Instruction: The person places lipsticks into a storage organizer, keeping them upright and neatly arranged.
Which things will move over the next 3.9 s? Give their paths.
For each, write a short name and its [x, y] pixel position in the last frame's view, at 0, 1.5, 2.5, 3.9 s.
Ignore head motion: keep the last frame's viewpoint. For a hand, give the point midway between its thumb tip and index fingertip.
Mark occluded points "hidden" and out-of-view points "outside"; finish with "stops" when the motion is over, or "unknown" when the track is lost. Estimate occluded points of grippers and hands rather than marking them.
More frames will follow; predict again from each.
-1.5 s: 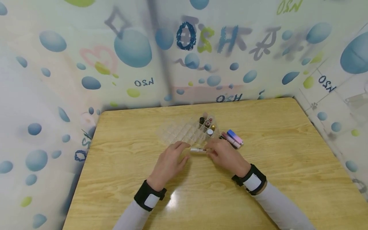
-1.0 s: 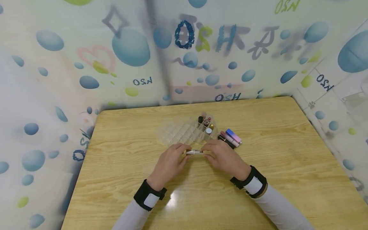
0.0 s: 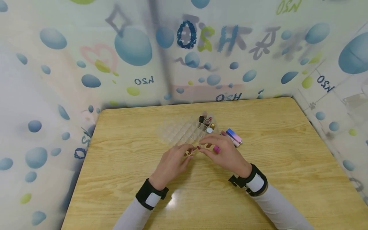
white and rose-gold lipstick: [193, 151] [200, 141] [202, 127] [203, 126]
left hand: [190, 153] [172, 136] stops
right hand: [197, 148] [198, 142] [199, 127] [200, 125]

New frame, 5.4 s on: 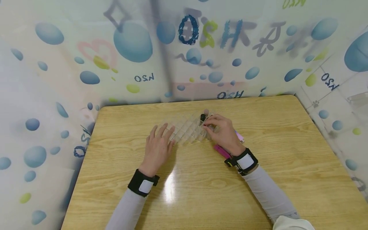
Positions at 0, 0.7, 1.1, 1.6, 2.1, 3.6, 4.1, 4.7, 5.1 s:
magenta lipstick: [222, 151] [222, 151] [222, 151] [222, 151] [222, 151] [219, 153] [216, 157] [213, 160] [208, 161]
left hand: [171, 134] [171, 134] [171, 134] [171, 134] [172, 135] [195, 153] [199, 156] [201, 158] [201, 160]
right hand: [200, 127] [200, 128] [201, 127] [205, 125] [216, 133] [218, 156] [215, 158] [212, 162] [207, 164]

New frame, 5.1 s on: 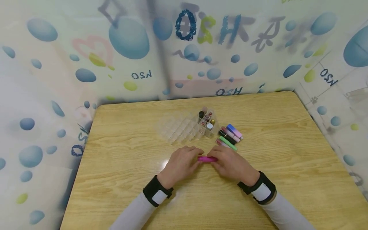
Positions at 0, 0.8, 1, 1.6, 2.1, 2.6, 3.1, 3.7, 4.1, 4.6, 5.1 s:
magenta lipstick: [207, 159] [206, 156] [206, 155] [202, 153] [200, 144] [199, 133] [197, 123] [196, 113] [196, 108] [196, 110] [196, 111]
left hand: [199, 158] [200, 158] [200, 158] [198, 156] [191, 148] [177, 136] [170, 134] stops
right hand: [206, 162] [204, 159] [201, 157] [199, 153] [197, 144] [196, 132] [193, 121] [193, 110] [192, 108] [192, 107] [192, 111]

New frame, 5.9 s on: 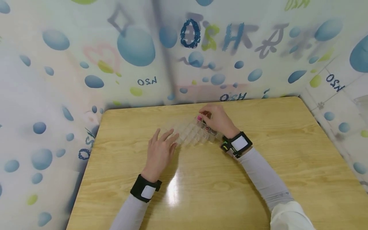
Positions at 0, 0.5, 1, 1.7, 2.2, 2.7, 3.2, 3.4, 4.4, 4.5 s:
pale pink lipstick: hidden hidden [228, 150] [228, 150] [225, 152] [218, 157] [210, 160] stops
left hand: [174, 139] [174, 139] [175, 140] [191, 145] [202, 153] [204, 157] [203, 160] [202, 161] [202, 165] [203, 165]
right hand: [197, 114] [199, 116] [212, 132] [227, 152] [228, 157] [222, 160] [212, 161] [211, 162] [210, 160] [209, 159]

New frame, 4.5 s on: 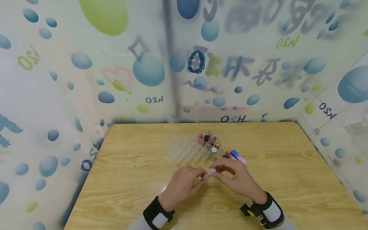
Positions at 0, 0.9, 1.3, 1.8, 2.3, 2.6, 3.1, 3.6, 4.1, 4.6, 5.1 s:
pale pink lipstick: [209, 174] [205, 167] [204, 156] [201, 145] [200, 138] [201, 136] [202, 138] [202, 140] stops
left hand: [203, 180] [185, 160] [176, 156] stops
right hand: [209, 173] [205, 165] [202, 155] [199, 142] [197, 135] [198, 134] [200, 136] [199, 138] [199, 141] [200, 141] [207, 146]

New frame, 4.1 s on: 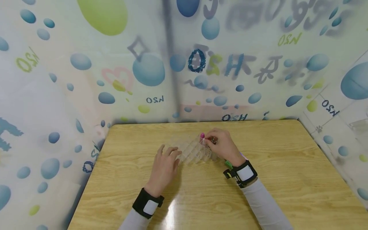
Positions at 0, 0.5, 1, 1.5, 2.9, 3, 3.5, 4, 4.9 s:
green lipstick: [229, 164] [229, 164] [229, 164] [229, 164] [227, 168] [224, 169] [215, 171] [215, 170] [211, 167]
left hand: [177, 156] [177, 156] [179, 156] [188, 158] [206, 173] stops
right hand: [201, 141] [201, 140] [209, 146] [224, 155] [225, 172] [223, 173] [213, 174] [211, 172] [207, 166]

